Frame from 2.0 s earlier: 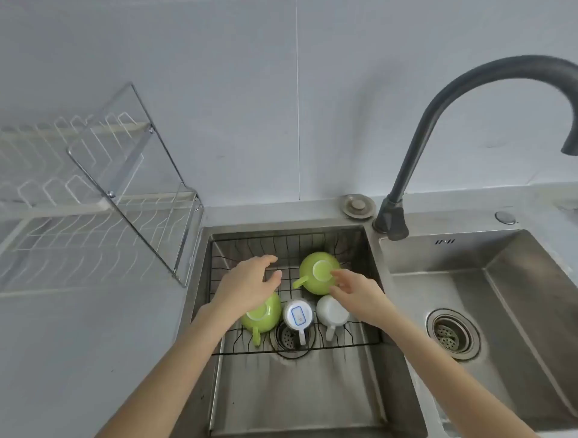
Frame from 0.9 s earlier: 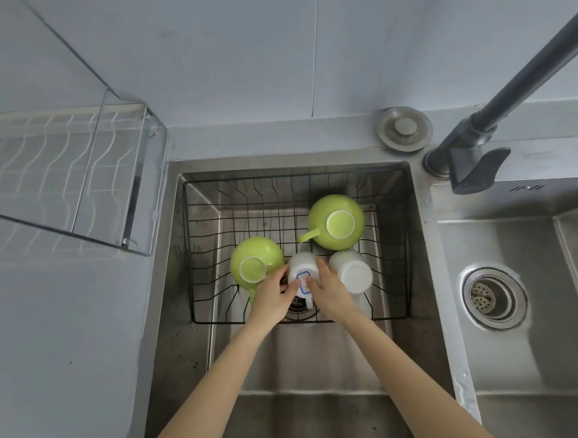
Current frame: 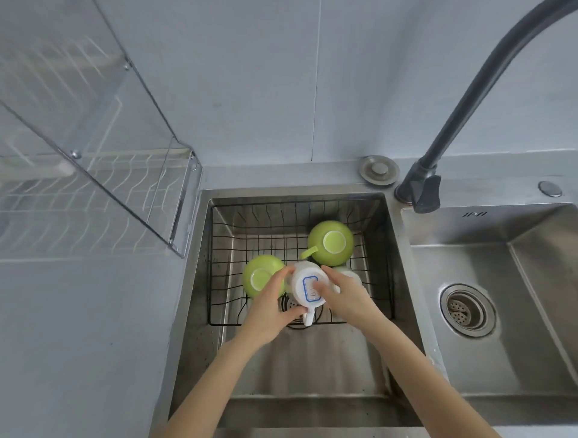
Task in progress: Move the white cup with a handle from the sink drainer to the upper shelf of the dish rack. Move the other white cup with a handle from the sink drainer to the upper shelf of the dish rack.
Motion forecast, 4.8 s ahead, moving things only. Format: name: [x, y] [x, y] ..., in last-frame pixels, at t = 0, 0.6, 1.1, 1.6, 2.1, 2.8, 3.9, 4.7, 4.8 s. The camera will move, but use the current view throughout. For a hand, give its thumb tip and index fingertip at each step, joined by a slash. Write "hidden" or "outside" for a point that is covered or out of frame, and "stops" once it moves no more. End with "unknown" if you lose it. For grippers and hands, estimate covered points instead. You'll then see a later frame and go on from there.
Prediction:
white mug with blue label: [307, 285] [278, 317] [126, 300] outside outside [24, 98] [42, 109] stops
left hand: [307, 307]/[297, 266] [285, 353]/[271, 295] [87, 350]/[89, 271] outside outside outside/[8, 77] outside [188, 196]/[197, 149] [230, 215]/[234, 171]
right hand: [313, 280]/[311, 268] [295, 342]/[279, 293] [142, 318]/[153, 250] outside outside outside/[24, 66] outside [302, 207]/[311, 155] [329, 224]/[336, 178]

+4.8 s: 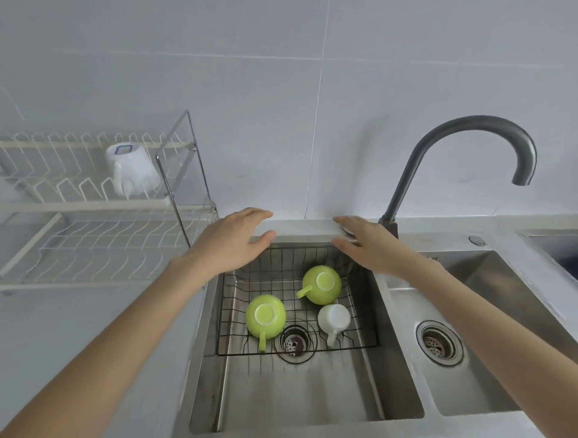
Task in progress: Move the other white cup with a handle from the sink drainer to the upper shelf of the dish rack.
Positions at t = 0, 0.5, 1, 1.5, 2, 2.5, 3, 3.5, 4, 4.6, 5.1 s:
plain white mug: [333, 320] [333, 320] [334, 316] [333, 321] [336, 320] [335, 311] [326, 291] [274, 287] [138, 236] [3, 128] [18, 134]
left hand: [275, 227]/[274, 206] [311, 271]/[305, 260] [329, 310]/[316, 303] [334, 312]/[326, 306] [330, 311]/[328, 304] [336, 323]/[327, 297] [327, 306]/[325, 270] [267, 299]/[263, 264] [103, 247]/[121, 213] outside/[5, 108] [1, 134]/[12, 109]
right hand: [330, 238]/[332, 215] [348, 280]/[349, 270] [345, 308]/[347, 302] [341, 310]/[343, 303] [345, 305]/[343, 301] [344, 293]/[339, 290] [340, 289]/[331, 267] [275, 297]/[276, 259] [143, 243]/[153, 202] [2, 121]/[23, 99] [25, 138]/[53, 127]

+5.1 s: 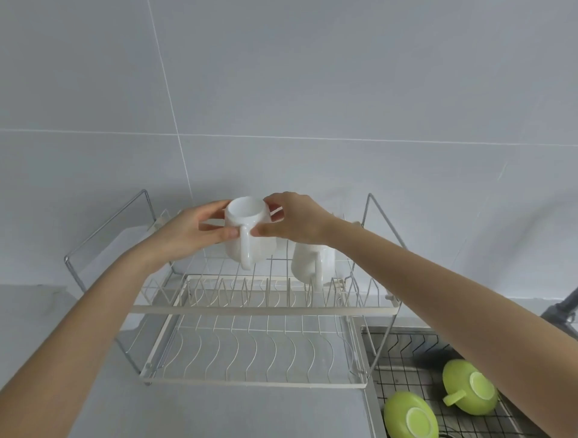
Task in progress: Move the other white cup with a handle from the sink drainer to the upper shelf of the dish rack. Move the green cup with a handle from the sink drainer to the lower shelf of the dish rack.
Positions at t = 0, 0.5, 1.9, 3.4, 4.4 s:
plain white mug: [248, 229] [231, 250] [234, 253] stops
left hand: [249, 234]/[251, 205] [227, 251]/[236, 226] [360, 235]/[345, 197] [462, 368]/[426, 339] [416, 421]/[387, 401]
right hand: [249, 231]/[259, 215] [236, 251]/[242, 238] [439, 259]/[418, 213] [498, 370]/[477, 343] [425, 422]/[426, 406]

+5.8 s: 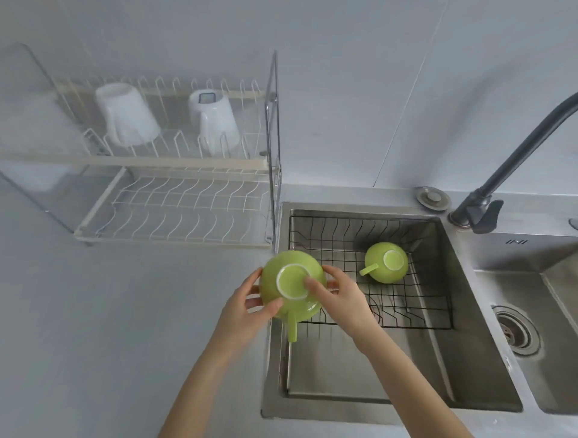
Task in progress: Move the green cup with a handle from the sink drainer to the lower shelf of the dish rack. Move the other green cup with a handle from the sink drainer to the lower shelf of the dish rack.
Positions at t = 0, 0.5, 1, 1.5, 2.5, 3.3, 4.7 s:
green cup with handle: [293, 285] [218, 263] [217, 218] [224, 218] [232, 203] stops
left hand: [278, 299]/[260, 263] [198, 283]/[190, 242] [200, 225]/[198, 199] [210, 223]/[205, 205] [221, 210]/[216, 186] [200, 232]/[204, 205] [389, 274]/[376, 250]
right hand: [301, 276]/[313, 261] [214, 269]/[244, 243] [213, 227]/[243, 203] [222, 220]/[245, 202] [229, 202]/[250, 185] [229, 238]/[242, 209] [405, 284]/[410, 269]

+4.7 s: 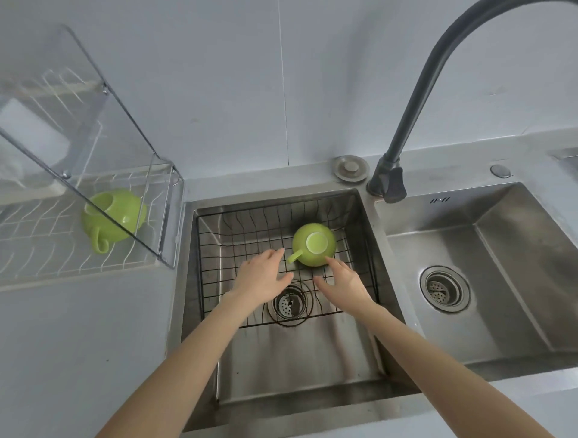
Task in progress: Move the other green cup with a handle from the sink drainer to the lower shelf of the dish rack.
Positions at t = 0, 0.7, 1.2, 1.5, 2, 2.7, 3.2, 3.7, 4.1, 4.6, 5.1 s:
green cup with handle: [313, 244] [314, 242] [313, 244] [308, 254] [264, 283] [126, 328] [27, 313] [14, 253] [21, 234] stops
left hand: [294, 269]/[284, 242] [311, 240]/[295, 228] [310, 239]/[295, 229] [302, 254]/[286, 247] [256, 291]/[233, 266] [96, 360]/[90, 318] outside outside outside/[0, 223] outside/[9, 235] outside
right hand: [315, 276]/[325, 255] [322, 251]/[328, 253] [319, 251]/[328, 256] [318, 259]/[330, 257] [277, 284]/[292, 266] [120, 323]/[155, 299] [7, 314]/[59, 285] outside/[46, 228] [9, 239]/[47, 221] [10, 236]/[43, 221] [4, 241]/[39, 218]

